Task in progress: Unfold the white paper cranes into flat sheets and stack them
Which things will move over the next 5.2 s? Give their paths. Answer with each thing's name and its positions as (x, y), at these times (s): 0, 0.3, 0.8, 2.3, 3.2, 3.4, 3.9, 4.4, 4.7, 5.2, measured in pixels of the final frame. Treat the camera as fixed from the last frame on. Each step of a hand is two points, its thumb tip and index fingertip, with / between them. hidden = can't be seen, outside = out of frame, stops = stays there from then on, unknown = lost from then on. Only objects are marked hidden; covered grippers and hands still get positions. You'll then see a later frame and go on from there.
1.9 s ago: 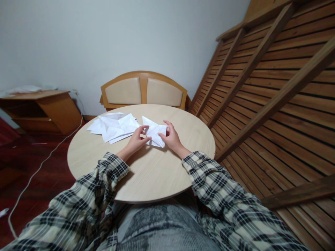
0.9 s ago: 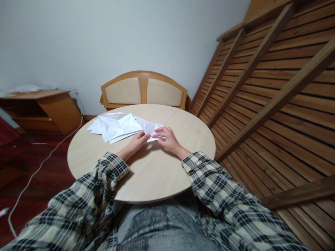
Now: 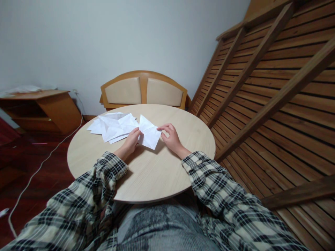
white folded paper crane: (149, 134) (148, 133) (149, 129) (151, 131) (152, 131) (153, 129) (152, 130) (151, 126) (153, 127) (153, 129)
left hand: (143, 135)/(144, 132) (143, 132)/(143, 131) (144, 130)/(146, 131) (151, 147)/(156, 137) (156, 144)/(157, 137) (156, 141)/(156, 135) (156, 141)/(156, 141) (154, 136)/(154, 141) (156, 140)/(156, 143) (157, 143)/(157, 147)
right hand: (163, 133)/(157, 130) (161, 134)/(156, 132) (161, 133)/(156, 130) (158, 132)/(160, 134) (159, 131)/(161, 132) (159, 131)/(163, 129) (162, 129)/(164, 128) (157, 132)/(157, 138) (155, 135)/(157, 141) (160, 129)/(163, 136)

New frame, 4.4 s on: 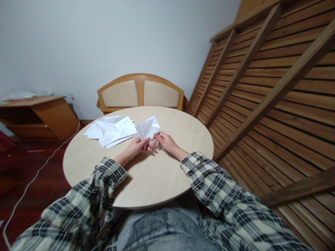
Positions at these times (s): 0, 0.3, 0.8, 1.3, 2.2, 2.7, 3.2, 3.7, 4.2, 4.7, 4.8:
white folded paper crane: (148, 129) (150, 130) (150, 132) (152, 131) (152, 133) (152, 134) (153, 136) (151, 136) (150, 134) stops
left hand: (152, 139)/(152, 143) (154, 143)/(154, 146) (155, 146)/(155, 149) (156, 148)/(155, 153) (144, 135)/(143, 129) (145, 140)/(147, 135) (149, 137)/(147, 138) (148, 136)/(145, 135) (147, 135)/(145, 128) (151, 137)/(150, 144) (151, 137)/(150, 146)
right hand: (155, 134)/(155, 140) (153, 137)/(155, 144) (158, 131)/(161, 138) (161, 127)/(163, 135) (156, 132)/(156, 137) (155, 133)/(155, 137) (154, 134)/(156, 141) (151, 141)/(154, 146) (150, 145)/(152, 146) (151, 140)/(152, 143) (151, 139)/(152, 144)

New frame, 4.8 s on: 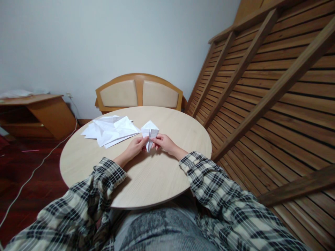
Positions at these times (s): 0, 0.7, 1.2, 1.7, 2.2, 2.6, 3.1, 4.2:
left hand: (150, 137)/(149, 146) (153, 144)/(152, 149) (153, 144)/(147, 153) (154, 148)/(154, 150) (150, 139)/(147, 148) (150, 140)/(146, 149) (148, 137)/(145, 147) (146, 135)/(144, 146)
right hand: (150, 139)/(151, 144) (152, 137)/(155, 142) (153, 135)/(156, 141) (154, 134)/(156, 140) (150, 139)/(154, 145) (152, 137)/(156, 144) (150, 138)/(156, 146) (154, 132)/(156, 142)

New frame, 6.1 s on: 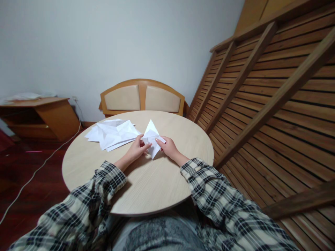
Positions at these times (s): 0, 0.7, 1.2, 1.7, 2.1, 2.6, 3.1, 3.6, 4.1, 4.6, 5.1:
left hand: (151, 144)/(147, 136) (148, 142)/(148, 137) (151, 142)/(151, 142) (146, 140)/(146, 140) (146, 139)/(146, 140) (147, 140)/(146, 140) (146, 140)/(147, 140) (146, 140)/(146, 140) (147, 140)/(147, 141) (150, 144)/(150, 142) (144, 135)/(148, 139)
right hand: (155, 139)/(156, 144) (157, 137)/(158, 142) (156, 139)/(158, 144) (152, 148)/(151, 144) (152, 148)/(150, 144) (152, 150)/(150, 144) (152, 150)/(151, 145) (153, 149)/(151, 146) (158, 144)/(157, 131) (163, 143)/(154, 137) (162, 141)/(156, 139)

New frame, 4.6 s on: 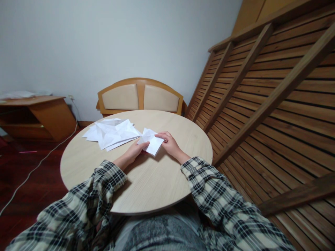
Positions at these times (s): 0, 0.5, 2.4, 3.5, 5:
left hand: (150, 143)/(150, 141) (144, 134)/(148, 138) (148, 147)/(148, 146) (145, 144)/(148, 142) (150, 143)/(150, 143)
right hand: (162, 142)/(154, 137) (161, 140)/(156, 138) (157, 143)/(160, 146) (159, 142)/(160, 145) (157, 142)/(156, 144)

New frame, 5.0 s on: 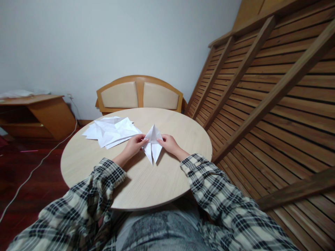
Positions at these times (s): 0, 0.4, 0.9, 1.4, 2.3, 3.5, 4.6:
white folded paper crane: (153, 144) (153, 143) (150, 141) (148, 141) (150, 142) (150, 149) (151, 153)
left hand: (149, 140)/(150, 140) (149, 142)/(149, 141) (146, 139)/(147, 138) (145, 139)/(146, 137) (149, 141)/(149, 138) (152, 144)/(151, 145) (153, 150)/(153, 151)
right hand: (157, 140)/(156, 142) (157, 139)/(156, 142) (157, 136)/(155, 139) (155, 141)/(151, 138) (155, 144)/(153, 138) (152, 145)/(154, 146) (154, 140)/(155, 141)

